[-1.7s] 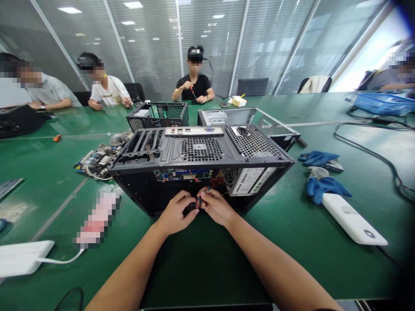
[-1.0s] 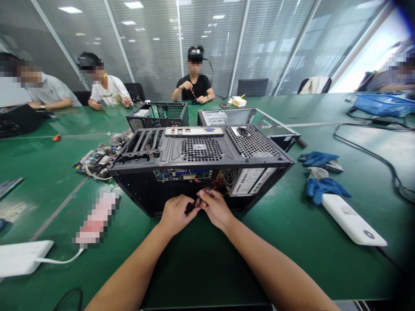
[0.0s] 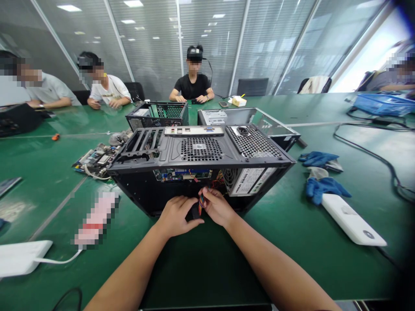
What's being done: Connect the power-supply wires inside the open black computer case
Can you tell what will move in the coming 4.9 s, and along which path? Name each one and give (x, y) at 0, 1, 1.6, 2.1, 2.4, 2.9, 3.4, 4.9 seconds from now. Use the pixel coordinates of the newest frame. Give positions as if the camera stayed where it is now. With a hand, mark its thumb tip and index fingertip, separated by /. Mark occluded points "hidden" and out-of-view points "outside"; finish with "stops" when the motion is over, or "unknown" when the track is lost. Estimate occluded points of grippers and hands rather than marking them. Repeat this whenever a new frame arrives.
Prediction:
left hand: (204, 223)/(199, 202) (199, 217)/(198, 210) (199, 213)/(190, 211) (194, 209)/(191, 208) (195, 208)/(191, 210) (197, 206)/(199, 219) (199, 214)/(195, 220) (189, 206)/(186, 215)
right hand: (203, 189)/(200, 194) (202, 191)/(201, 194) (200, 192)/(199, 196) (199, 194)/(196, 199) (197, 199)/(197, 202) (199, 202)/(198, 206) (198, 201)/(197, 205) (194, 198)/(196, 205)

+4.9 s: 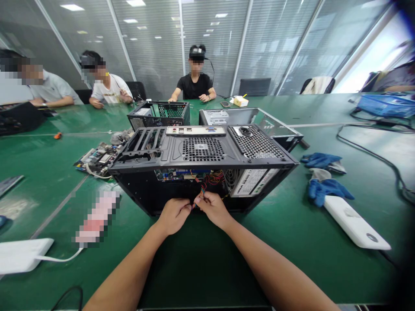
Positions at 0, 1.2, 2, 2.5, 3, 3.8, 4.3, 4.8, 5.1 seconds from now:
right hand: (195, 199)/(197, 205) (191, 207)/(194, 205) (193, 209)/(189, 202) (190, 210)/(196, 211) (191, 211)/(195, 212) (192, 211)/(196, 213) (196, 207)/(193, 204) (192, 209)/(193, 210) (193, 207)/(192, 209)

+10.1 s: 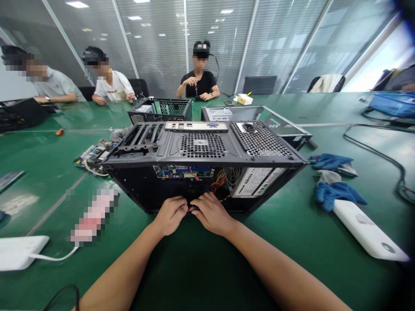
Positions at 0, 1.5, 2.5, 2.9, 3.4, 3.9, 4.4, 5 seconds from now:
left hand: (187, 205)/(182, 215) (190, 213)/(188, 215) (191, 210)/(189, 214) (192, 211)/(190, 212) (187, 203)/(185, 215) (192, 210)/(189, 214) (191, 209)/(187, 217) (190, 211)/(189, 214)
right hand: (193, 211)/(191, 207) (193, 214)/(197, 216) (195, 212)/(194, 211) (195, 211)/(195, 212) (193, 213)/(189, 207) (194, 212)/(194, 212) (193, 213)/(193, 210) (193, 212)/(195, 214)

